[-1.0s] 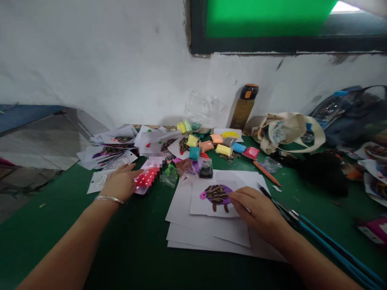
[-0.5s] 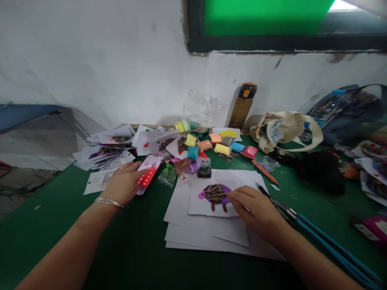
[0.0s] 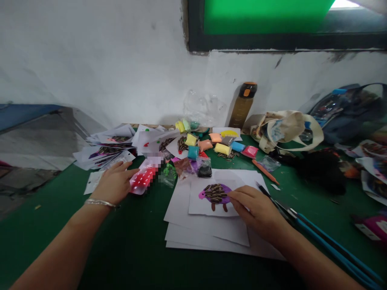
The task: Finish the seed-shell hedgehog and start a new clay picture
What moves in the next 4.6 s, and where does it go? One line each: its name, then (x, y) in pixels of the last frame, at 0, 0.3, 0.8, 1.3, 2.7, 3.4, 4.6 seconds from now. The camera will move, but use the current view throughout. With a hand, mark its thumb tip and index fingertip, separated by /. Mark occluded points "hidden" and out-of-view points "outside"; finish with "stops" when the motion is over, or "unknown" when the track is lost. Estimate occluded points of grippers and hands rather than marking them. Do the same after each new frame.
striped sunflower seed shell: (226, 196) (226, 195) (226, 195) (232, 189) (227, 194) (226, 196) hidden
left hand: (129, 180)/(139, 171) (129, 182)/(140, 172) (137, 184)/(149, 175) (172, 195)/(181, 183) (217, 222)/(219, 195) stops
right hand: (234, 199)/(225, 197) (234, 199)/(226, 198) (234, 200)/(227, 201) (238, 195)/(231, 196) (232, 197)/(226, 198) (232, 200)/(226, 202) (235, 161)/(231, 160)

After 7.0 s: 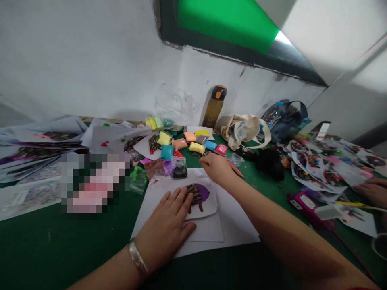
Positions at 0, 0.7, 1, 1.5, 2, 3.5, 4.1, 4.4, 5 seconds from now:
striped sunflower seed shell: (200, 162) (202, 169) (206, 197) (201, 202) (198, 201) (202, 202) hidden hidden hidden
right hand: (204, 163)/(201, 166) (206, 170)/(201, 169) (211, 201)/(202, 198) (205, 204)/(201, 206) (202, 203)/(201, 208) (205, 202)/(204, 208) (210, 186)/(206, 191) (200, 181)/(196, 185) (196, 190)/(187, 189)

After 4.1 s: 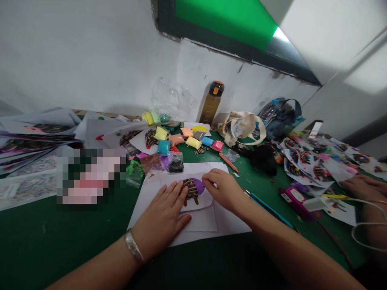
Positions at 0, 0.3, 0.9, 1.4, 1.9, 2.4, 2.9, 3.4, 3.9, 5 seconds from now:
left hand: (190, 216)/(189, 190) (189, 216)/(189, 189) (186, 216)/(191, 186) (181, 209)/(187, 181) (173, 199)/(177, 189) (174, 199)/(179, 189) (174, 200)/(179, 192) (174, 201)/(180, 192) (175, 200)/(180, 189) (178, 202)/(178, 186)
right hand: (205, 180)/(201, 185) (195, 175)/(191, 180) (191, 184)/(182, 183) (185, 182)/(181, 183) (181, 182)/(178, 186) (182, 180)/(181, 182) (180, 178)/(181, 184) (178, 179)/(178, 186) (179, 182)/(177, 185) (183, 181)/(179, 183)

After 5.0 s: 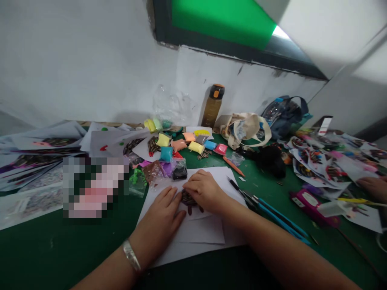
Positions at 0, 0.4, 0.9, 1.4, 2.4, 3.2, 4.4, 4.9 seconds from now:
striped sunflower seed shell: hidden hidden hidden (198, 156) (200, 185) stops
left hand: (184, 211)/(183, 194) (184, 211)/(184, 192) (184, 211)/(184, 190) (184, 211)/(184, 191) (184, 218)/(186, 197) (184, 218)/(186, 197) (192, 216)/(192, 195) (200, 209)/(195, 187)
right hand: (188, 188)/(184, 190) (194, 195)/(190, 194) (200, 192)/(192, 192) (204, 158)/(200, 159) (207, 186)/(198, 185) stops

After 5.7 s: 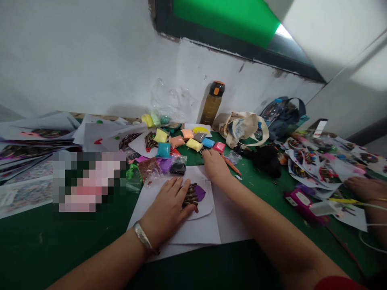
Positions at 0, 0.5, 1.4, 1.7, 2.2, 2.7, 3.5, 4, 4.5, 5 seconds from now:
striped sunflower seed shell: (203, 152) (198, 185) (201, 184) (197, 185) (195, 182) hidden hidden hidden hidden hidden
striped sunflower seed shell: hidden hidden hidden hidden hidden hidden (208, 160) (200, 187) (197, 189) (197, 188)
left hand: (195, 205)/(191, 181) (195, 207)/(196, 189) (194, 208)/(195, 188) (192, 207)/(195, 188) (192, 207)/(195, 188) (193, 206)/(195, 188) stops
right hand: (208, 159)/(202, 157) (202, 185)/(197, 188) (202, 185)/(200, 185) (200, 184)/(198, 189) (200, 183)/(193, 183) (209, 167)/(203, 168) (212, 165)/(208, 165) (204, 189)/(199, 192) (203, 189)/(197, 191) (202, 189)/(195, 191)

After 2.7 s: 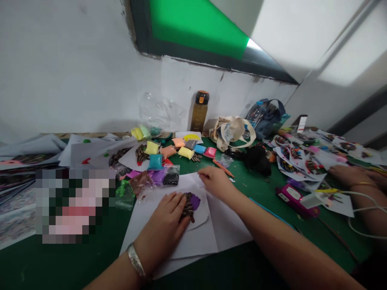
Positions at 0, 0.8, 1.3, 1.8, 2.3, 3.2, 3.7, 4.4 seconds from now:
striped sunflower seed shell: hidden (200, 167) (194, 196) (191, 198) (191, 197) (194, 199) hidden hidden
right hand: (201, 175)/(196, 176) (204, 172)/(200, 172) (198, 197)/(193, 201) (197, 198)/(191, 200) (196, 198)/(190, 201) (197, 199)/(195, 205) (200, 169)/(195, 170) (199, 165)/(194, 163)

